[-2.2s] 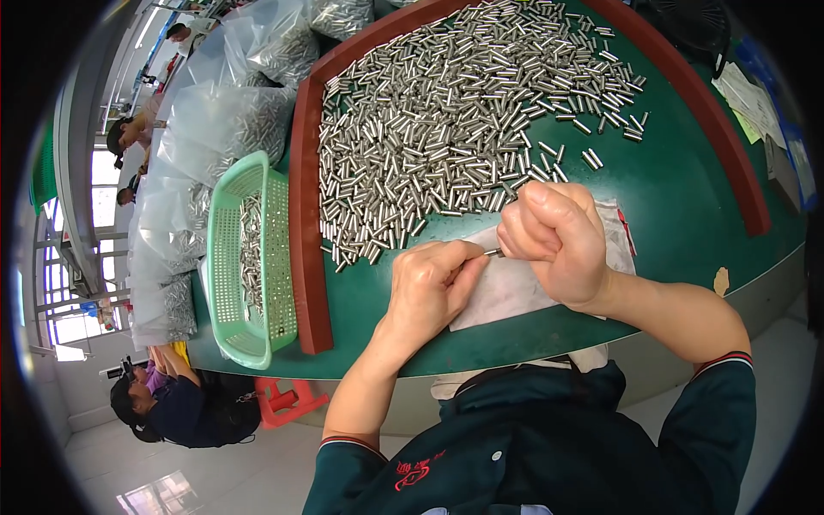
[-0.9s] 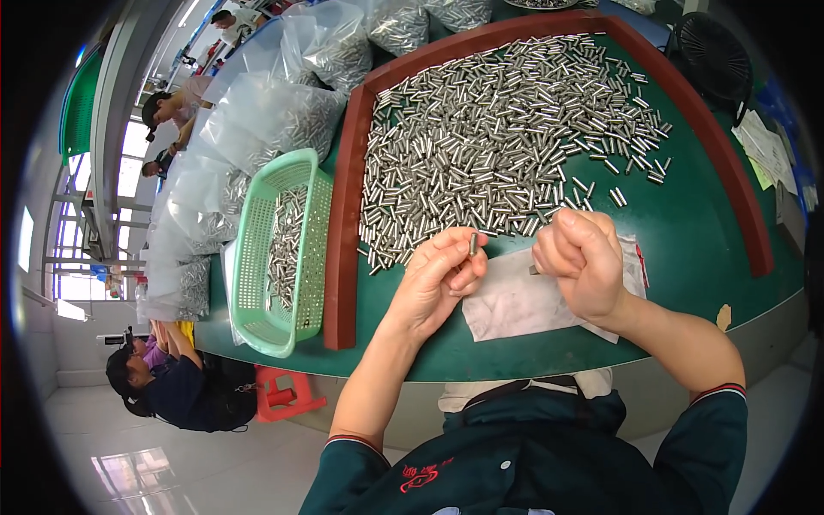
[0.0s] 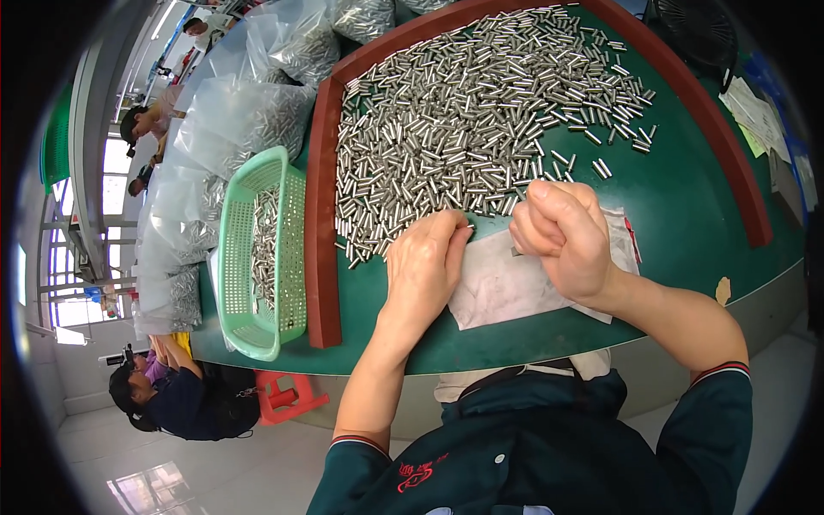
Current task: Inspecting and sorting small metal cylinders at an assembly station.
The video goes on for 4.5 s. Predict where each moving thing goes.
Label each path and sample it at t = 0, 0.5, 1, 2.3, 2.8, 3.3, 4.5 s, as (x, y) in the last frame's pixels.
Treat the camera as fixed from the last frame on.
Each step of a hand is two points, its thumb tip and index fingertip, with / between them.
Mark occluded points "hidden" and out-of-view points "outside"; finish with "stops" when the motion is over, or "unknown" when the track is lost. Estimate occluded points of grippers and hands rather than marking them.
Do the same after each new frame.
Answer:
small metal cylinder: (470, 227) (505, 258) (503, 258) (434, 227) hidden hidden hidden
small metal cylinder: hidden hidden hidden hidden hidden (445, 216) (499, 255)
left hand: (467, 233)/(460, 229) (495, 265)/(486, 262) (495, 264)/(487, 263) (402, 210)/(421, 226) (448, 217)/(436, 217) (442, 222)/(437, 217) (481, 261)/(478, 254)
right hand: (537, 184)/(566, 237) (543, 193)/(569, 250) (528, 216)/(550, 263) (532, 191)/(564, 239) (532, 191)/(561, 240) (531, 188)/(560, 241) (542, 183)/(566, 242)

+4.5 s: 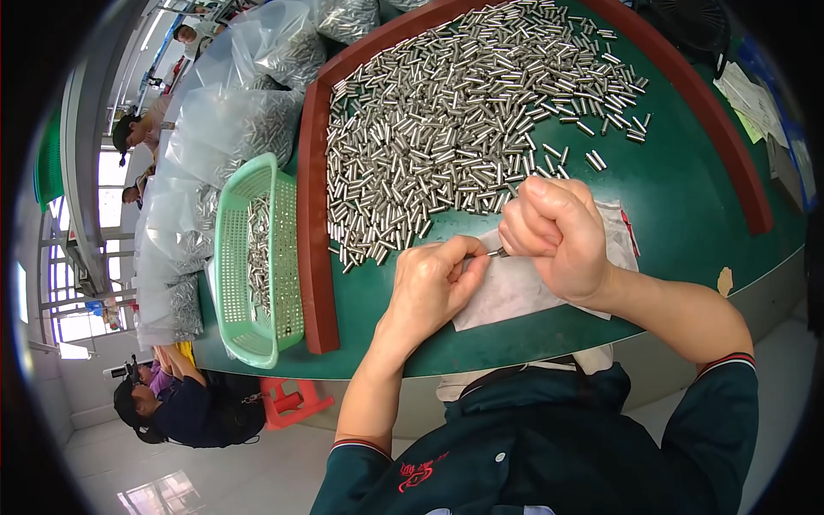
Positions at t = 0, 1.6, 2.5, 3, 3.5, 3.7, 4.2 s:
small metal cylinder: (492, 254) (491, 253) (402, 241) hidden hidden hidden hidden
small metal cylinder: hidden hidden hidden (430, 231) (480, 250) (487, 252) (490, 253)
left hand: (474, 260)/(470, 253) (477, 260)/(472, 258) (398, 215)/(415, 222) (437, 237)/(422, 231) (468, 260)/(463, 255) (474, 262)/(469, 256) (476, 262)/(472, 258)
right hand: (530, 179)/(558, 238) (507, 207)/(533, 251) (521, 192)/(553, 243) (518, 194)/(551, 243) unknown

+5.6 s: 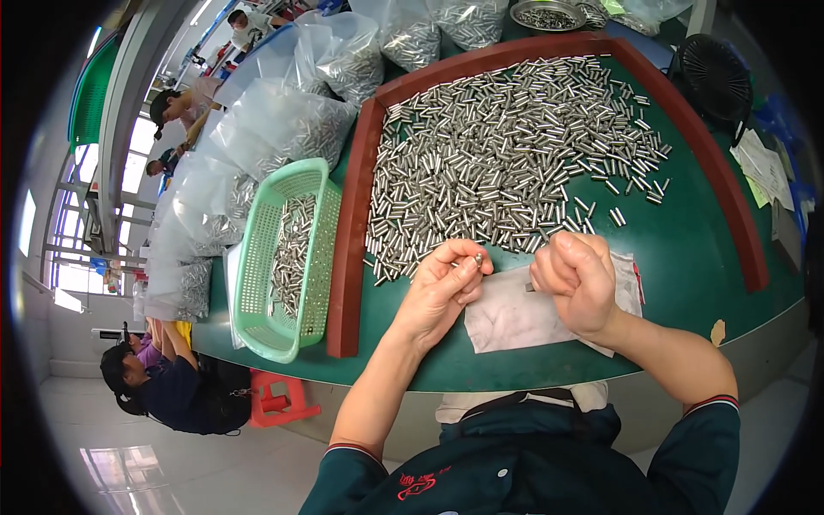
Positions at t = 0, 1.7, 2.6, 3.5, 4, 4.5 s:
small metal cylinder: hidden hidden (513, 290) (512, 293) (510, 289) (470, 256)
left hand: (469, 261)/(476, 255) (468, 249)/(465, 248) (506, 299)/(498, 291) (504, 298)/(497, 295) (501, 291)/(494, 288) (460, 253)/(478, 249)

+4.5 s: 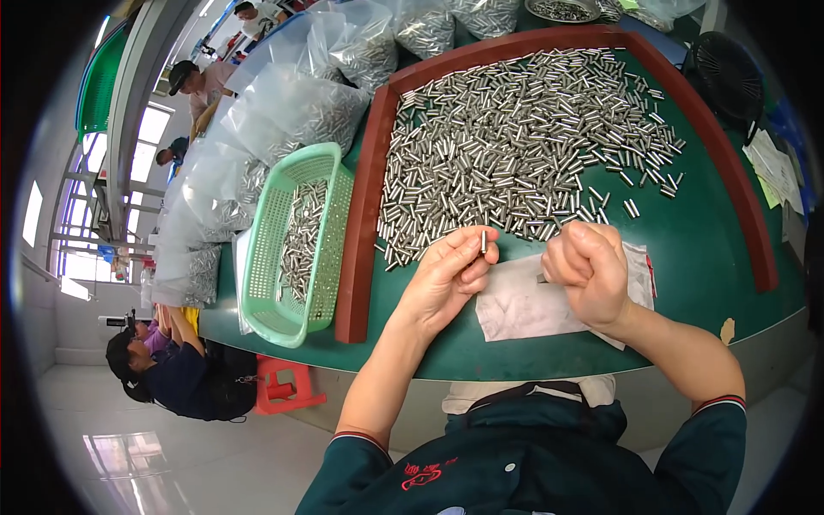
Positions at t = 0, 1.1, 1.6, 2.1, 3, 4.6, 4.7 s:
small metal cylinder: hidden hidden (522, 264) (529, 279) (527, 276) hidden hidden
left hand: (474, 239)/(492, 236) (505, 237)/(497, 232) (504, 271)/(502, 265) (515, 285)/(514, 282) (516, 283)/(512, 279) (469, 224)/(482, 241) (474, 224)/(483, 245)

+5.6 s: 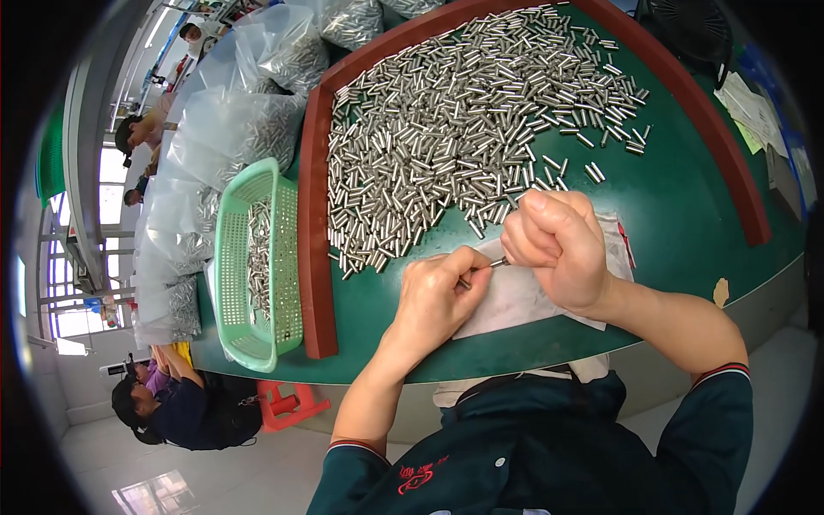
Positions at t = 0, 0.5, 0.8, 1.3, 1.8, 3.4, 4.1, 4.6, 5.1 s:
small metal cylinder: (496, 263) (498, 264) (496, 264) (456, 248) (421, 253) hidden hidden hidden hidden
small metal cylinder: hidden hidden hidden hidden hidden (493, 261) (449, 246) (439, 236) hidden
left hand: (480, 273)/(476, 270) (481, 274)/(478, 268) (481, 275)/(477, 271) (443, 247)/(444, 250) (392, 223)/(424, 241) (481, 269)/(475, 265) (437, 248)/(444, 247) (426, 232)/(447, 223) (435, 223)/(433, 213)

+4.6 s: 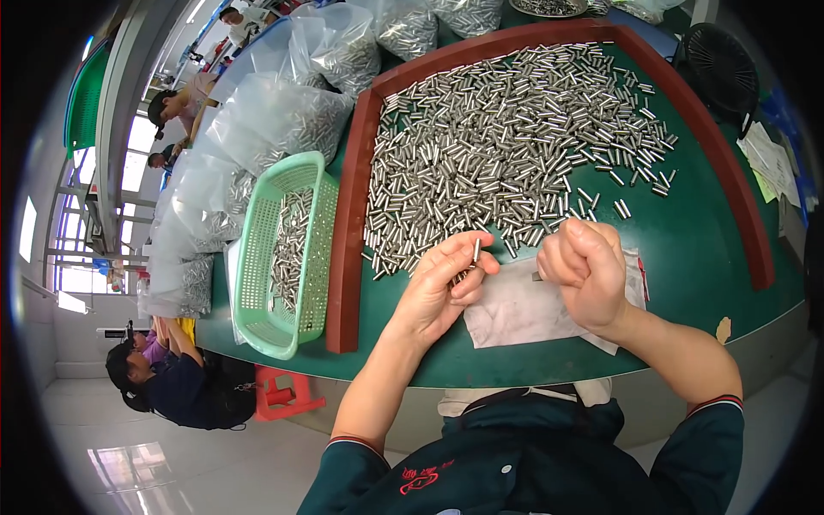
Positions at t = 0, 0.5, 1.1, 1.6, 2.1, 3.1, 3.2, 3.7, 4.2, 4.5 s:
small metal cylinder: hidden (483, 229) (520, 277) (522, 278) (522, 279) (481, 256) (479, 252) hidden hidden hidden
left hand: (465, 246)/(485, 240) (472, 238)/(471, 229) (510, 283)/(503, 280) (510, 285)/(504, 283) (511, 286)/(505, 283) (467, 252)/(478, 256) (466, 249)/(481, 250) (427, 237)/(440, 240) (368, 209)/(357, 196) (486, 259)/(485, 253)

